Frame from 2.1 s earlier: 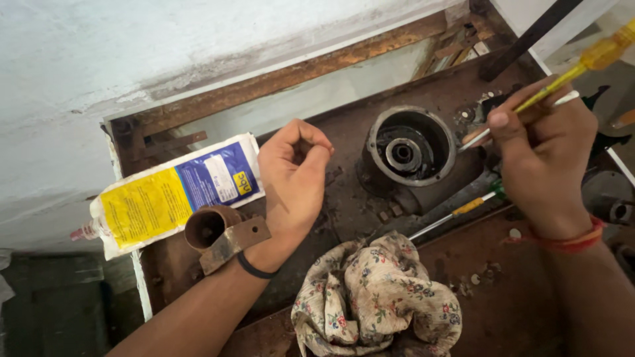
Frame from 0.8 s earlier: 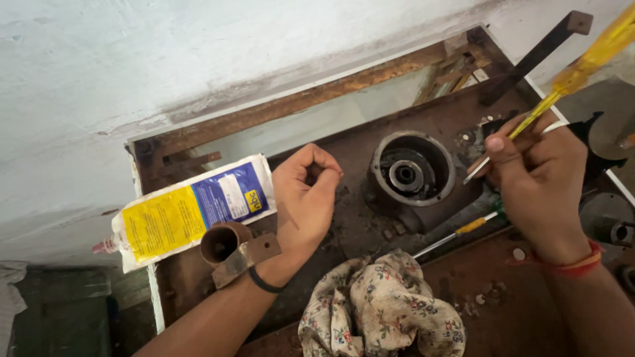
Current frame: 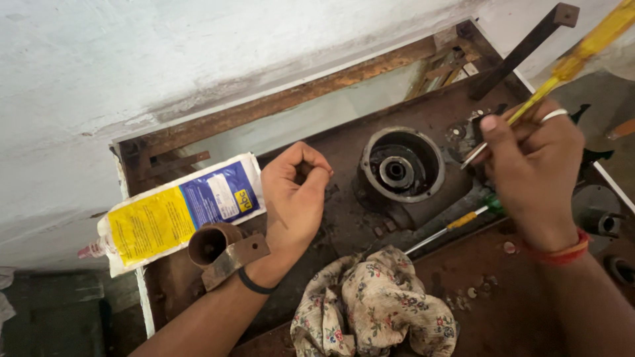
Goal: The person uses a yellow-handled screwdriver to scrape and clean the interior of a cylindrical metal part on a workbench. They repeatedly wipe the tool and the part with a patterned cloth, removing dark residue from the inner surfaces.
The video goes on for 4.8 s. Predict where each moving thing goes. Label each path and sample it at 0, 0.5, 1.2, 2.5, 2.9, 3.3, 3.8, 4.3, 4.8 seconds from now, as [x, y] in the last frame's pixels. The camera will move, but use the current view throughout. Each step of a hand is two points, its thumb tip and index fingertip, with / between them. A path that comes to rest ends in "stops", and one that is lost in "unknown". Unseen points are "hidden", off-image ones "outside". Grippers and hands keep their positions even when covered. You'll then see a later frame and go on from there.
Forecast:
yellow-handled screwdriver: [551, 84] [548, 84] [540, 94] [544, 94] [532, 94] [532, 93] [509, 113] [491, 135] [463, 166]
left hand: [323, 167]/[327, 174] [323, 168]/[327, 173] [322, 169]/[326, 175] [322, 167]/[326, 174] [323, 168]/[327, 175] [322, 169]/[326, 175] [315, 168]/[319, 174] [290, 163]/[294, 161] [275, 164]/[279, 158]
right hand: [485, 123]/[492, 134] [484, 120]/[491, 133] [482, 126]/[483, 142] [473, 126]/[471, 141] [476, 128]/[478, 137] [477, 128]/[479, 138] [472, 141]/[472, 150] [472, 153]/[471, 164] [463, 155]/[465, 162]

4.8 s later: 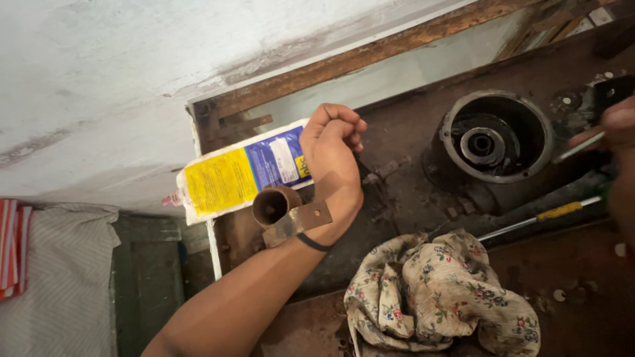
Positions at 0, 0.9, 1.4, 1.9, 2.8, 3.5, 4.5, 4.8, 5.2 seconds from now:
yellow-handled screwdriver: [587, 143] [583, 146] outside outside outside outside outside outside outside
left hand: [346, 126]/[351, 120] [332, 108]/[344, 113] [337, 108]/[347, 114] [336, 107]/[348, 113] [345, 105]/[357, 112] [348, 106]/[359, 113] stops
right hand: [592, 128]/[592, 138] [602, 141]/[597, 153] [597, 136]/[597, 150] [593, 138]/[595, 147] [604, 140]/[624, 139] [608, 132]/[621, 139] [606, 143]/[609, 145] [602, 148]/[608, 140] [595, 152]/[601, 148]

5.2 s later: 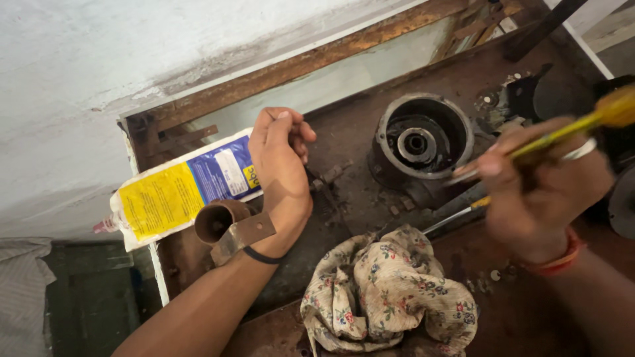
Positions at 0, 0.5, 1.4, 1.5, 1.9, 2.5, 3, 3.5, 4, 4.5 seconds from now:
yellow-handled screwdriver: [581, 124] [569, 128] [581, 99] [564, 124] [582, 100] [579, 116] [569, 127] [597, 108] [608, 111] [589, 131]
right hand: [493, 145]/[498, 141] [485, 153]/[493, 146] [487, 149]/[494, 146] [484, 154]/[494, 151] [486, 146]/[492, 146] [485, 150]/[494, 149] [488, 141]/[498, 141] [512, 131]/[519, 126] [520, 131]/[528, 128] [511, 139]/[517, 140]

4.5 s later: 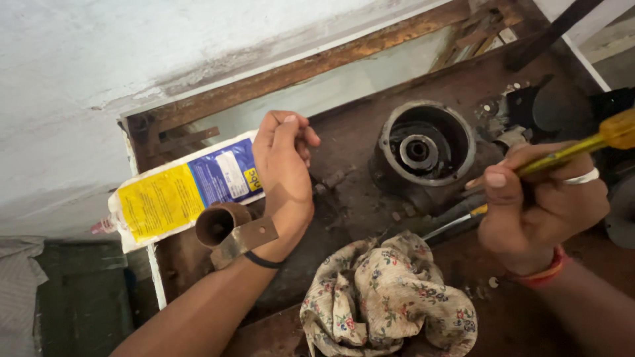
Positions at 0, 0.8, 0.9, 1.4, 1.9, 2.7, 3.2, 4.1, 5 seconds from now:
yellow-handled screwdriver: [589, 145] [605, 118] [587, 144] [585, 156] [576, 154] [537, 282] [557, 188] [556, 170] [454, 220]
right hand: [512, 151]/[518, 152] [519, 141]/[524, 138] [507, 145]/[517, 145] [499, 165]/[505, 159] [484, 168]/[493, 163] [454, 223]/[463, 223] [462, 195]/[463, 189] [461, 195]/[470, 183] [468, 270]/[467, 265]

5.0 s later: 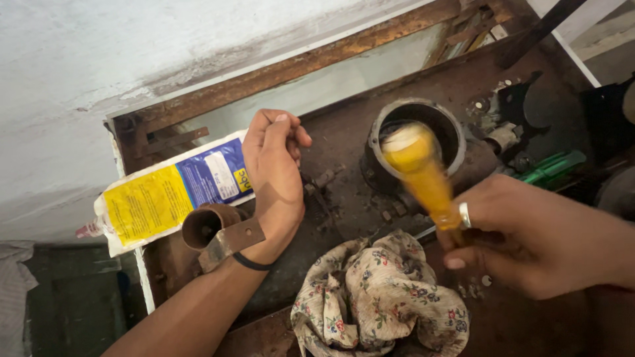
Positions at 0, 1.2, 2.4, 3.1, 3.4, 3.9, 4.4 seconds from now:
yellow-handled screwdriver: [443, 216] [447, 256] stops
floral patterned cloth: [379, 297] [398, 281] [401, 269] [392, 280] [383, 284] [382, 284] [406, 268]
right hand: [458, 266]/[457, 260] [489, 186]/[488, 165] [471, 152]/[475, 136] [442, 199]/[441, 180] [407, 224]/[405, 202] [415, 242]/[417, 222] [473, 168]/[481, 149]

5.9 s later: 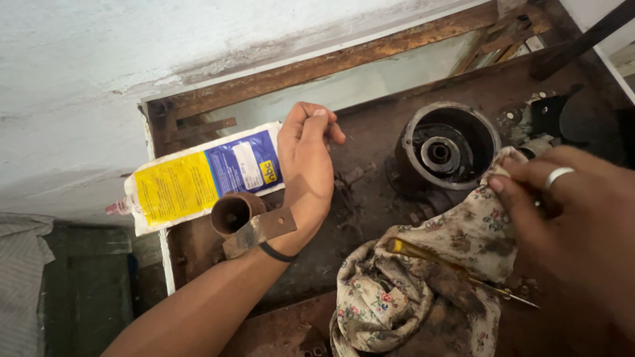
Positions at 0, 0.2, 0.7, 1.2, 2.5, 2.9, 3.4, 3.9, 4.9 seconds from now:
yellow-handled screwdriver: [458, 271] [458, 271] [458, 271] hidden [509, 299] [523, 236] [515, 261] stops
floral patterned cloth: [429, 273] [416, 285] [418, 278] [419, 293] [439, 313] [431, 284] [448, 319] [442, 310] [413, 272]
left hand: [320, 113]/[331, 123] [320, 114]/[331, 124] [322, 116]/[333, 127] [396, 201]/[399, 208] [472, 237]/[460, 232] [445, 204]/[435, 203] [458, 294]/[466, 260] [455, 234]/[464, 227] [415, 176]/[408, 178]
right hand: [494, 185]/[505, 172] [468, 224]/[469, 222] [487, 203]/[494, 202] [469, 233]/[465, 228] [510, 321]/[502, 292] [510, 294]/[497, 267] [517, 204]/[502, 209] [531, 197]/[493, 182] [445, 339]/[434, 317]

